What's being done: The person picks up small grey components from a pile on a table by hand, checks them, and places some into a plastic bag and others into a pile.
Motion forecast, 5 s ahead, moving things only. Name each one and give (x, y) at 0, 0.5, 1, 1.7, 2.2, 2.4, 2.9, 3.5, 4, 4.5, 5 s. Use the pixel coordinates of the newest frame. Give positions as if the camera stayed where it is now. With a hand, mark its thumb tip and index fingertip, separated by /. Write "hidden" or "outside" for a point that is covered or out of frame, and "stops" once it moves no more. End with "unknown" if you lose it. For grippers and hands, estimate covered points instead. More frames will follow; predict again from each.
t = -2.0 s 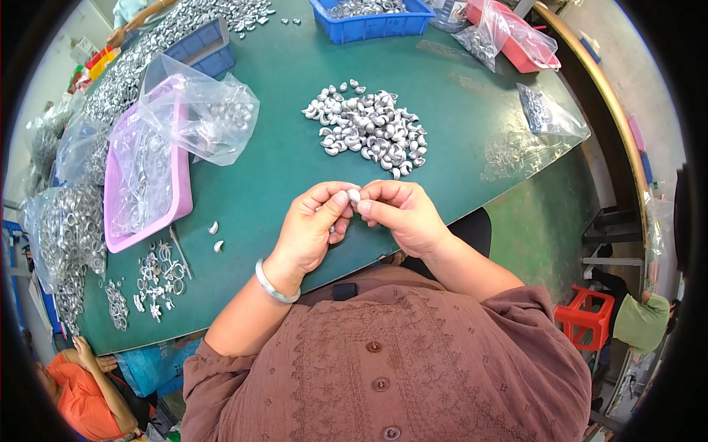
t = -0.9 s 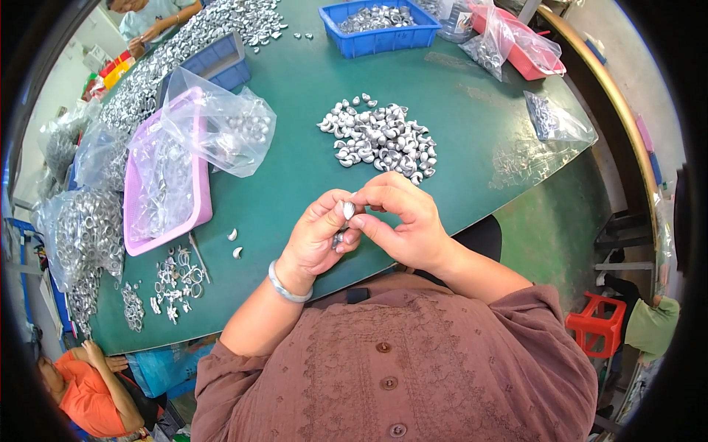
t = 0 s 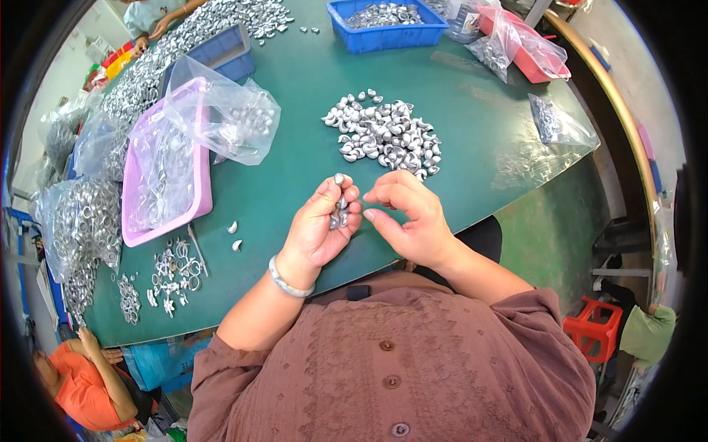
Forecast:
small grey crescent component: (338, 178) (332, 175) (341, 181) (339, 181) (351, 184) (349, 183) (348, 183) (347, 187) (327, 175) (330, 178) (348, 198)
handful of grey components: (338, 215) (336, 208) (339, 210) (337, 211) hidden hidden hidden hidden (333, 199) (335, 209) (342, 219)
right hand: (374, 211)/(373, 200) (358, 214)/(358, 203) (360, 219)/(366, 214) (368, 206)/(365, 210) (352, 219)/(345, 225) (353, 222)/(344, 222) (351, 233)/(342, 222) (349, 228)/(342, 227) (340, 218)/(338, 212) (355, 200)/(351, 189) (359, 200)/(346, 187)

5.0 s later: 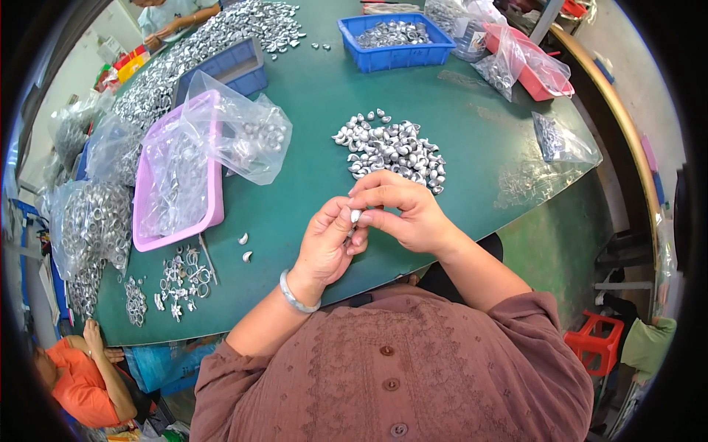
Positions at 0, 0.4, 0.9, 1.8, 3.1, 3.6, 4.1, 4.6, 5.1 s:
small grey crescent component: (355, 215) (356, 218) (358, 207) (363, 198) hidden hidden hidden hidden hidden
handful of grey components: (350, 235) (350, 234) (349, 233) (329, 210) (315, 221) (200, 153) hidden hidden hidden
left hand: (343, 205)/(357, 209) (344, 205)/(358, 212) (347, 202)/(358, 208) (352, 200)/(356, 197) (317, 192)/(331, 193) (200, 121)/(217, 118) (251, 120)/(247, 102) (310, 179)/(314, 170) (359, 200)/(354, 189)
right hand: (365, 218)/(354, 206) (367, 218)/(360, 208) (366, 211)/(364, 200) (369, 203)/(374, 191) (388, 56)/(389, 57) (408, 105)/(404, 98) (405, 165)/(392, 155) (385, 172)/(378, 170) (374, 193)/(372, 185)

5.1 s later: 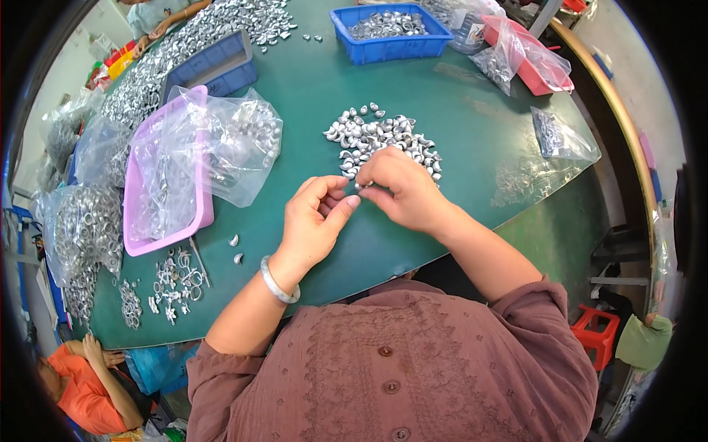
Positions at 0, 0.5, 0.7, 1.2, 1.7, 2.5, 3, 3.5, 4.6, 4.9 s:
small grey crescent component: (358, 186) (346, 201) (341, 200) (341, 204) (342, 207) (332, 209) (325, 210) hidden (325, 226) (325, 228)
left hand: (352, 200)/(347, 187) (335, 199)/(343, 199) (328, 193)/(339, 201) (328, 195)/(338, 209) (331, 193)/(340, 213) (325, 197)/(339, 195) (303, 178)/(341, 180) (335, 198)/(340, 203) (330, 200)/(334, 212) (329, 200)/(335, 217)
right hand: (368, 192)/(366, 184) (361, 206)/(357, 195) (360, 205)/(352, 196) (355, 208)/(346, 207) (354, 210)/(348, 211) (360, 178)/(358, 175) (359, 177)/(358, 173) (352, 207)/(349, 198) (350, 213)/(344, 205) (351, 211)/(347, 207)

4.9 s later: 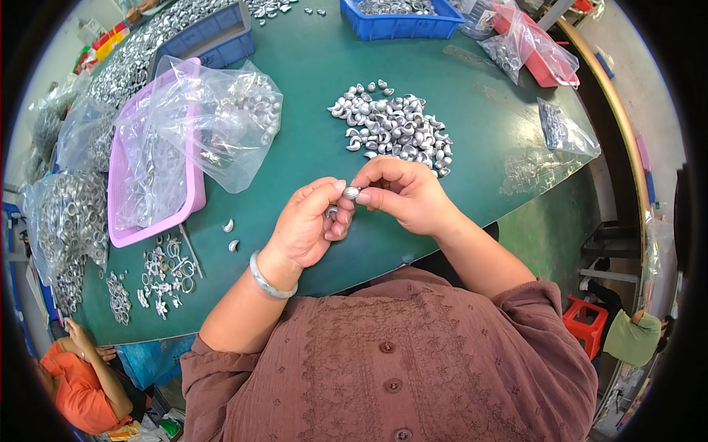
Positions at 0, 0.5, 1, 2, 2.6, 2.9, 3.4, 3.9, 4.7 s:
small grey crescent component: (331, 212) (334, 216) (333, 213) (333, 215) (329, 210) (321, 207) (317, 202) (320, 201) (324, 198)
small grey crescent component: (351, 193) (355, 193) (357, 195) (364, 188) (379, 176) hidden hidden hidden hidden
small grey crescent component: hidden hidden hidden hidden hidden hidden hidden (344, 156) (355, 181)
left hand: (336, 181)/(342, 201) (341, 187)/(357, 206) (337, 184)/(359, 206) (340, 184)/(344, 196) (336, 179)/(343, 185) (327, 180)/(337, 182) (326, 174)/(335, 176) (327, 173)/(335, 175) (349, 191)/(355, 174)
right hand: (361, 194)/(357, 189) (364, 191)/(352, 184) (367, 192)/(353, 184) (368, 196)/(357, 159) (387, 176)/(369, 153) (388, 89)/(378, 85) (371, 91)/(362, 78) (358, 160)/(355, 152) (367, 188)/(366, 177)

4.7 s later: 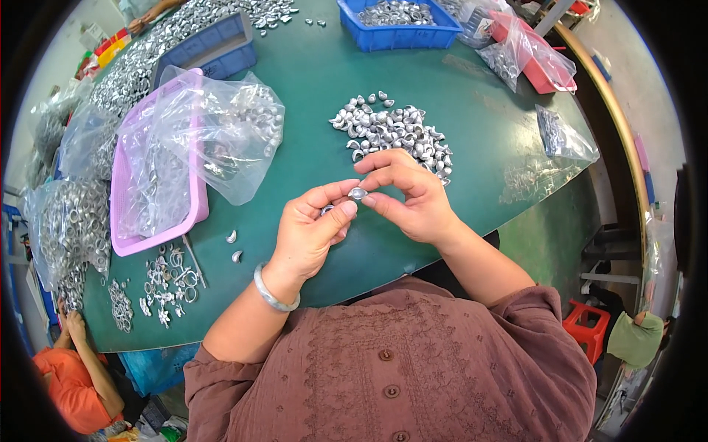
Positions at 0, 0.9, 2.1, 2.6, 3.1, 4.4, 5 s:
small grey crescent component: (326, 210) (333, 226) (331, 228) hidden hidden (330, 216) hidden
small grey crescent component: hidden hidden hidden hidden hidden (361, 162) (358, 192)
left hand: (351, 203)/(357, 186) (335, 189)/(348, 209) (337, 192)/(349, 210) (340, 191)/(352, 193) (345, 195)/(354, 195) (332, 189)/(344, 184) (341, 197)/(346, 182)
right hand: (368, 200)/(367, 189) (366, 206)/(361, 202) (368, 203)/(353, 203) (370, 194)/(361, 197) (366, 200)/(357, 193) (367, 167)/(363, 159) (367, 193)/(356, 184)

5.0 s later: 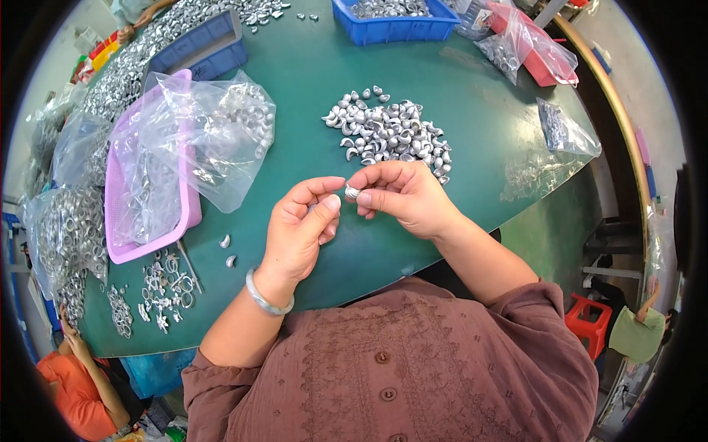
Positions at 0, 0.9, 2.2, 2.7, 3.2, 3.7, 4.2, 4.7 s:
small grey crescent component: hidden hidden (319, 214) (332, 228) (328, 229) (331, 232) (332, 225) (334, 218)
small grey crescent component: (352, 193) (340, 195) (323, 216) hidden hidden hidden hidden hidden
small grey crescent component: hidden (367, 177) (366, 183) (358, 194) (344, 199) (350, 203) (352, 206) (338, 196)
left hand: (335, 199)/(339, 182) (323, 190)/(332, 191) (317, 189)/(329, 185) (337, 195)/(349, 198) (328, 188)/(343, 205) (338, 199)/(347, 203) (340, 201)/(350, 195) (327, 193)/(340, 185)
right hand: (361, 194)/(350, 184) (354, 204)/(344, 199) (375, 189)/(372, 177) (363, 203)/(363, 177) (358, 211)/(356, 173) (363, 206)/(364, 197) (365, 209)/(365, 202) (376, 202)/(375, 196)

